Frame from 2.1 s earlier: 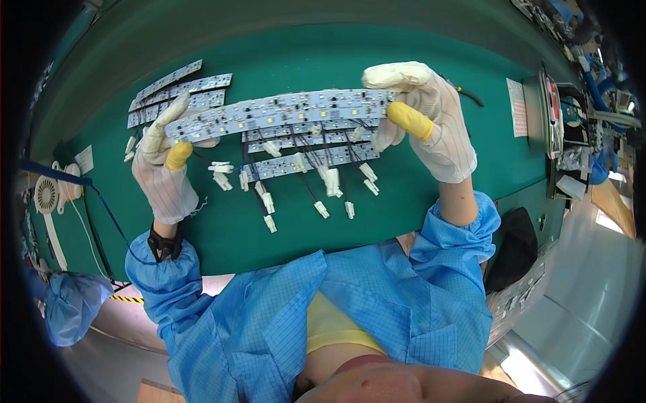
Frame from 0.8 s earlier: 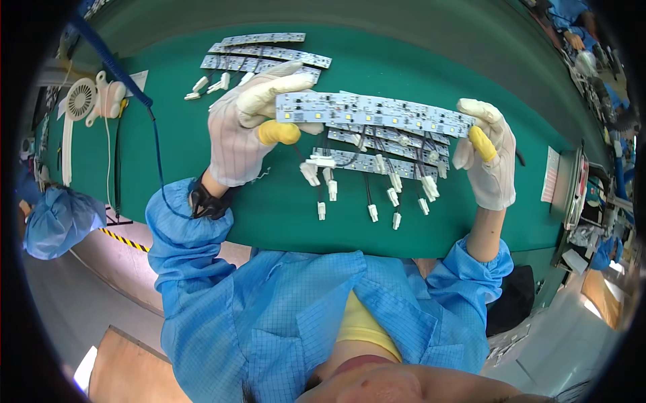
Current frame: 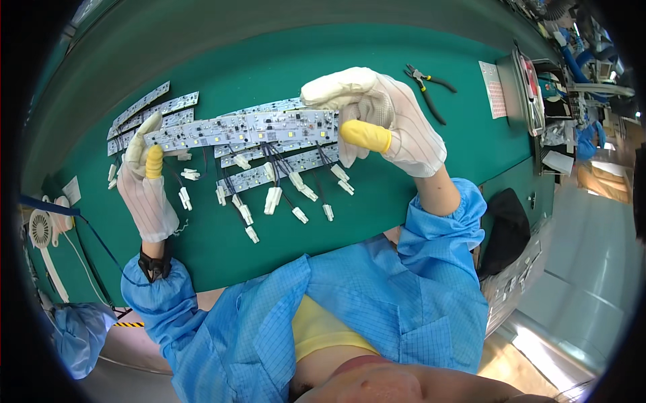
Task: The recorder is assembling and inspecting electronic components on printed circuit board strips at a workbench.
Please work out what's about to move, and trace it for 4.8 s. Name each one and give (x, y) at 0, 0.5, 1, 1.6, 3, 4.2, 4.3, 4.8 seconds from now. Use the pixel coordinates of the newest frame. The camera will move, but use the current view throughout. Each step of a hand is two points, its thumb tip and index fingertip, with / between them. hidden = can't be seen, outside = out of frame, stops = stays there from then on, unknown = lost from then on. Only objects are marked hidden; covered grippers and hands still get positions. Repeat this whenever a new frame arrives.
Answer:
LED circuit board strip with wires: (237, 128) (240, 122) (242, 121) (254, 105) (130, 138) stops
LED circuit board strip with wires: hidden hidden hidden hidden (281, 111) (235, 134) (228, 130) (247, 122)
left hand: (158, 137)/(155, 115) (146, 155)/(144, 122) (155, 169)/(153, 124) (173, 146)/(183, 132) (110, 101)/(113, 74) (158, 138)/(207, 113) (163, 143)/(198, 110) (189, 175)/(170, 131)
right hand: (345, 129)/(316, 86) (348, 112)/(322, 74) (355, 91)/(329, 68) (352, 68)/(336, 68) (348, 83)/(321, 66) (319, 125)/(295, 116) (303, 125)/(294, 82) (336, 86)/(321, 74)

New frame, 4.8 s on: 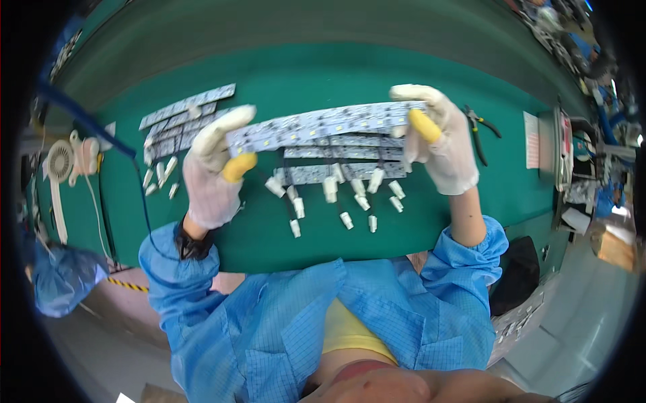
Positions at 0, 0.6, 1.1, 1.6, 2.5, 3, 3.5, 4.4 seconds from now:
left hand: (253, 158)/(241, 110) (235, 138)/(226, 106) (235, 147)/(230, 120) (250, 160)/(247, 114) (253, 179)/(249, 121) (259, 179)/(251, 129) (254, 176)/(250, 127) (245, 168)/(244, 122)
right hand: (408, 110)/(394, 95) (396, 112)/(384, 98) (405, 107)/(380, 95) (422, 113)/(400, 92) (431, 128)/(408, 92) (426, 123)/(413, 98) (435, 124)/(415, 94) (442, 126)/(408, 96)

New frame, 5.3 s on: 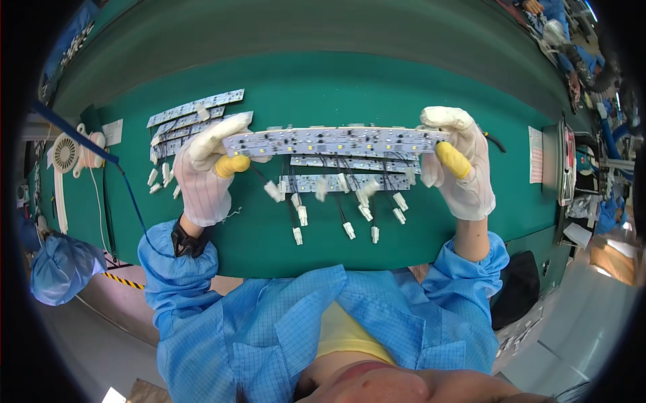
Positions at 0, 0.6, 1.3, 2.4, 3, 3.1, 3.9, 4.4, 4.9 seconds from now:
LED circuit board strip with wires: (336, 140) (338, 139) (333, 129) (330, 129) (324, 135) (324, 130) (329, 126) (324, 126) (329, 121)
left hand: (247, 161)/(242, 113) (237, 146)/(232, 106) (240, 145)/(236, 111) (251, 151)/(256, 109) (242, 170)/(246, 115) (245, 152)/(247, 110) (227, 121)/(232, 99) (233, 132)/(251, 122) (227, 119)/(239, 109)
right hand: (447, 148)/(427, 115) (441, 154)/(419, 120) (456, 146)/(417, 106) (440, 131)/(410, 105) (440, 134)/(410, 106) (433, 129)/(410, 106) (435, 147)/(407, 108) (438, 112)/(408, 112) (436, 129)/(416, 130)

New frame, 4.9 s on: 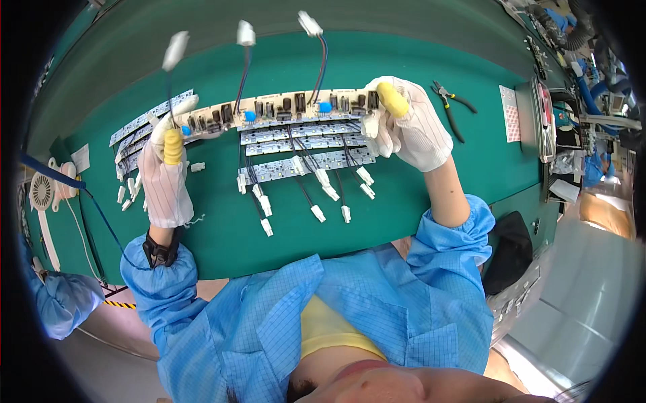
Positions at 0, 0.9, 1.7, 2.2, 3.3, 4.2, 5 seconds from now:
LED circuit board strip with wires: (275, 107) (138, 113) hidden hidden hidden hidden hidden
LED circuit board strip with wires: (301, 121) (301, 121) (301, 121) (301, 121) (301, 121) (272, 114) (301, 108)
bunch of wired circuit board strips: (135, 147) (135, 147) (134, 27) (125, 34) (87, 70) stops
left hand: (175, 126)/(188, 112) (103, 127)/(108, 115) (126, 37)/(121, 36) outside (197, 72)/(218, 53) (176, 119)/(239, 97) (231, 161)/(217, 118)
right hand: (391, 96)/(371, 101) (369, 110)/(348, 78) (367, 112)/(347, 94) (213, 113)/(168, 82) (321, 91)/(308, 60) (351, 113)/(350, 95) (398, 88)/(384, 64)

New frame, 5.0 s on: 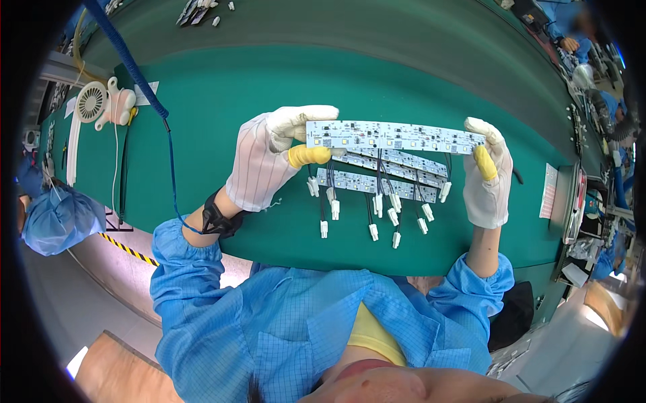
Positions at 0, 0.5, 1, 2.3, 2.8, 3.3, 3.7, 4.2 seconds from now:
left hand: (327, 158)/(321, 114) (327, 160)/(319, 114) (319, 151)/(322, 107) (310, 143)/(310, 102) (298, 134)/(294, 96) (297, 107)/(297, 88) (299, 122)/(294, 87) (322, 153)/(322, 106)
right hand: (479, 147)/(471, 122) (484, 155)/(477, 127) (487, 158)/(478, 130) (483, 169)/(468, 135) (479, 172)/(466, 140) (479, 172)/(461, 148) (474, 165)/(467, 134) (468, 148)/(464, 124)

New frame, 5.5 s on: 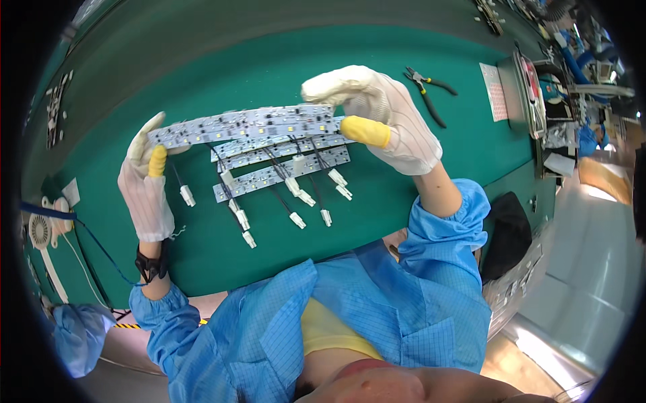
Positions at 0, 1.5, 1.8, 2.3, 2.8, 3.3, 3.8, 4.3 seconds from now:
LED circuit board strip with wires: (245, 124) (238, 114) (230, 126) (237, 118) (233, 121) (241, 113) (226, 125) (132, 147)
left hand: (161, 139)/(158, 118) (146, 161)/(143, 124) (164, 177)/(151, 130) (160, 140)/(151, 117) (161, 172)/(167, 136) (161, 143)/(170, 123) (156, 139)/(166, 121) (108, 135)/(104, 119)
right hand: (341, 129)/(314, 86) (343, 112)/(321, 71) (375, 113)/(341, 55) (334, 125)/(320, 75) (368, 93)/(328, 74) (340, 82)/(330, 88) (328, 123)/(312, 82) (330, 144)/(314, 117)

